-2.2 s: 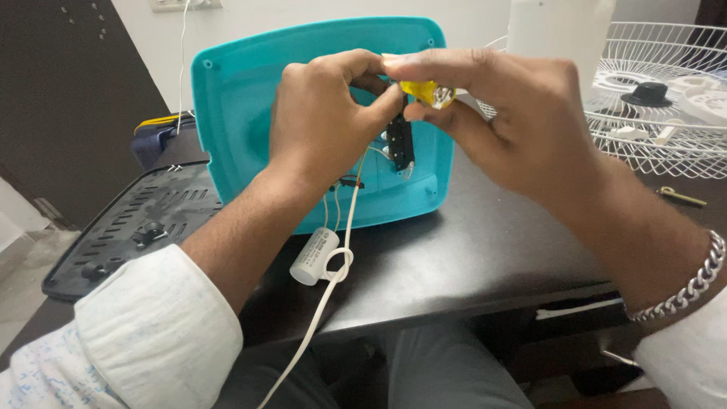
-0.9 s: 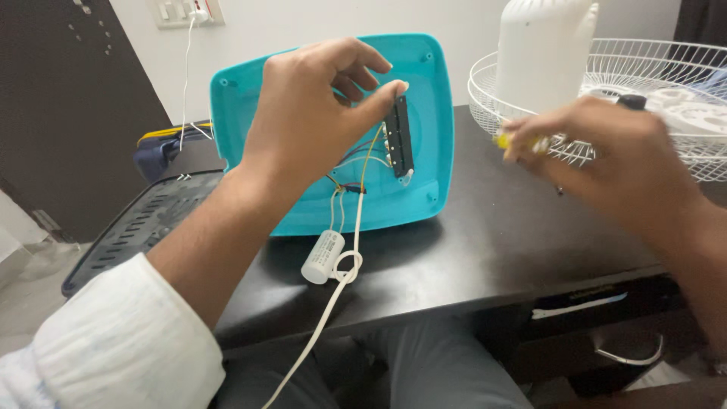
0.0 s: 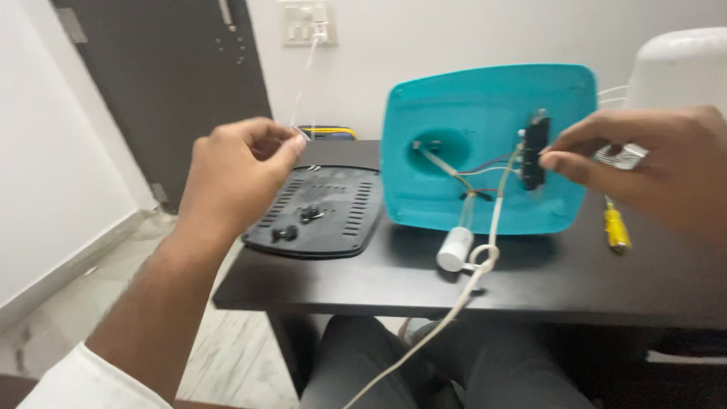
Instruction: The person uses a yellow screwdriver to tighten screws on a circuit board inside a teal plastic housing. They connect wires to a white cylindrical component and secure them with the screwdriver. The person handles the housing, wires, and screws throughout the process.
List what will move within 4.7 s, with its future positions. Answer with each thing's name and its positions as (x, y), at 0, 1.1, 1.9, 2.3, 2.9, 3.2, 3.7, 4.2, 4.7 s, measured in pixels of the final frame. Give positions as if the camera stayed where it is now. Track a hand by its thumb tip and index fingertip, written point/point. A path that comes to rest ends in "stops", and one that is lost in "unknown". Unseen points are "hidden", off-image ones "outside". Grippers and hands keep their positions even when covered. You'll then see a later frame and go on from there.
left hand: (298, 142)/(292, 141) (320, 170)/(321, 163) (326, 169)/(319, 168) (318, 171)/(318, 173) (321, 178)/(310, 184) (331, 146)/(318, 155) (540, 114)/(530, 96) (598, 174)/(599, 130) (569, 168)/(580, 120)
right hand: (557, 171)/(559, 161) (396, 237)/(393, 222) (422, 248)/(419, 240) (437, 245)/(428, 236) (475, 222)/(469, 211) (528, 157)/(528, 152) (605, 114)/(559, 125) (600, 159)/(579, 161) (590, 179)/(576, 171)

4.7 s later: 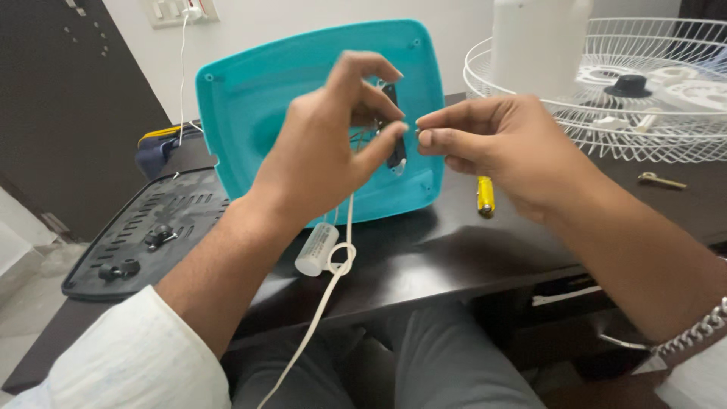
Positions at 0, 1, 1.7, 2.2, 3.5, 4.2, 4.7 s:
small metal screw: (417, 130) (408, 171) (399, 178) (400, 179) (402, 174) (407, 177) (401, 176)
left hand: (398, 132)/(385, 76) (371, 178)/(359, 84) (383, 190)/(374, 64) (386, 186)/(383, 71) (385, 176)/(380, 65) stops
right hand: (426, 139)/(418, 131) (414, 180)/(417, 162) (407, 184)/(408, 175) (412, 185)/(411, 177) (415, 180)/(419, 168) (420, 184)/(413, 178) (413, 184)/(405, 176)

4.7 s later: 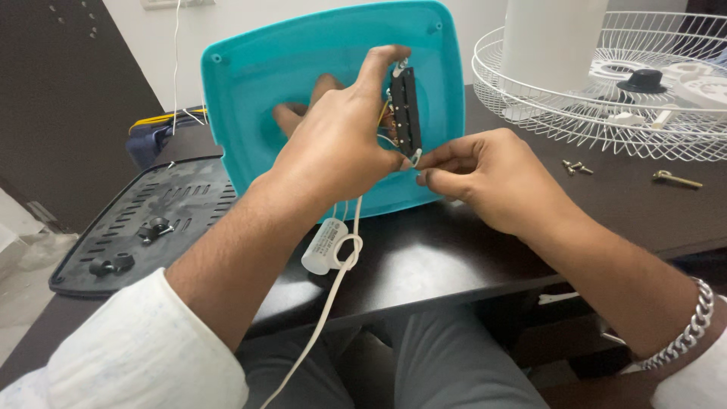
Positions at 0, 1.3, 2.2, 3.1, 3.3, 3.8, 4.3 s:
left hand: (399, 171)/(401, 52) (391, 162)/(398, 48) (402, 180)/(399, 50) (413, 167)/(416, 81) (409, 179)/(417, 149) (412, 174)/(411, 158) (409, 173)/(412, 155)
right hand: (431, 177)/(421, 169) (420, 172)/(435, 160) (425, 160)/(450, 155) (415, 165)/(430, 142) (417, 166)/(437, 153) (423, 160)/(445, 157) (483, 139)/(513, 123)

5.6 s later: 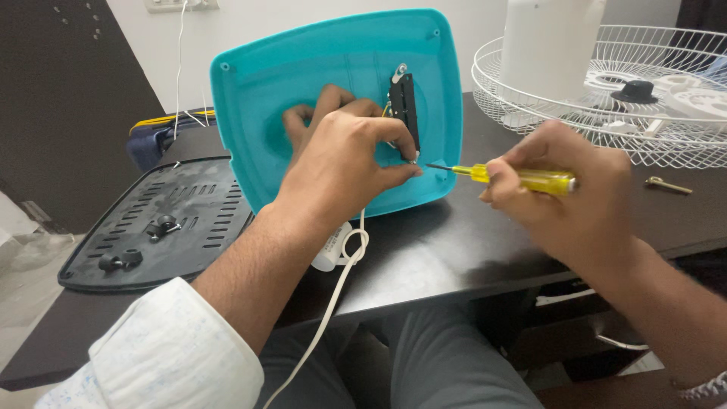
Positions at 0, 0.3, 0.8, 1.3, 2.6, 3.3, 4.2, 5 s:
yellow screwdriver: (505, 176) (494, 183) (485, 182) (473, 183) (455, 172) (452, 170) (452, 181) (450, 172)
right hand: (498, 161)/(505, 163) (469, 175)/(488, 174) (459, 180)/(478, 175) (436, 188)/(466, 174) (459, 202)/(455, 191) (457, 198)/(468, 182) (456, 218)/(456, 208) (452, 209)/(459, 188)

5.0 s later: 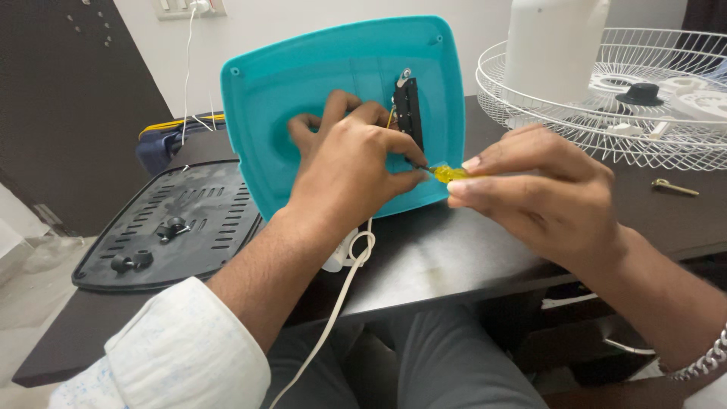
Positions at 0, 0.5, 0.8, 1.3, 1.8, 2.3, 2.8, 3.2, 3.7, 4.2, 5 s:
yellow screwdriver: (451, 175) (438, 178) (452, 188) (484, 185) (479, 185) (462, 188) (452, 183) (464, 187) (455, 187) (464, 189) (477, 193)
left hand: (417, 185)/(415, 165) (412, 182)/(414, 166) (414, 182)/(414, 164) (411, 174)/(402, 97) (346, 31)/outside (346, 37)/(336, 28) (341, 39)/(334, 27) (339, 41)/(333, 24) (340, 41)/(334, 26) (339, 39)/(333, 24) (493, 239)/(496, 171)
right hand: (454, 211)/(461, 191) (449, 217)/(449, 192) (443, 227)/(468, 200) (468, 203)/(484, 181) (461, 202)/(474, 169) (455, 197)/(448, 179) (452, 189)/(446, 181) (459, 200)/(468, 169) (456, 199)/(467, 184) (462, 179)/(448, 184) (494, 137)/(438, 177)

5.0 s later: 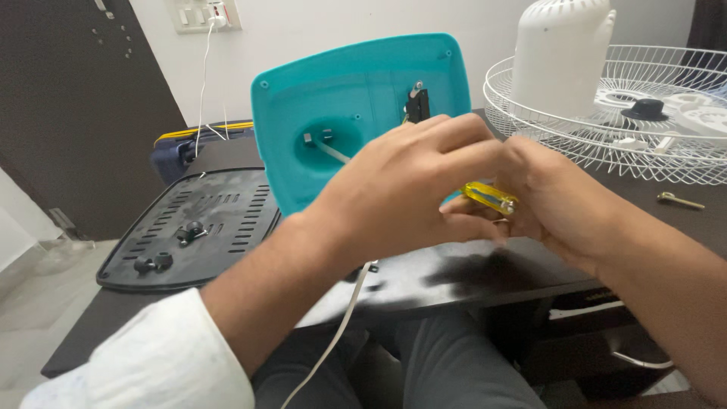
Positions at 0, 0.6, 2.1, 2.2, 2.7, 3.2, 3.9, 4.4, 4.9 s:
yellow screwdriver: (486, 197) (484, 206) (478, 215) (482, 212) (463, 183) hidden hidden (456, 200) hidden
left hand: (501, 239)/(504, 175) (485, 217)/(489, 195) (476, 215)/(516, 183) (480, 214)/(516, 181) (470, 205)/(507, 199) (469, 198)/(540, 179) (472, 206)/(523, 202) (471, 210)/(521, 206) (465, 204)/(511, 182)
right hand: (502, 145)/(448, 182) (456, 141)/(475, 121) (452, 161)/(452, 154) (450, 160)/(451, 157) (457, 168)/(454, 155) (449, 159)/(452, 157) (451, 161)/(454, 162) (455, 164)/(452, 154) (459, 166)/(451, 159)

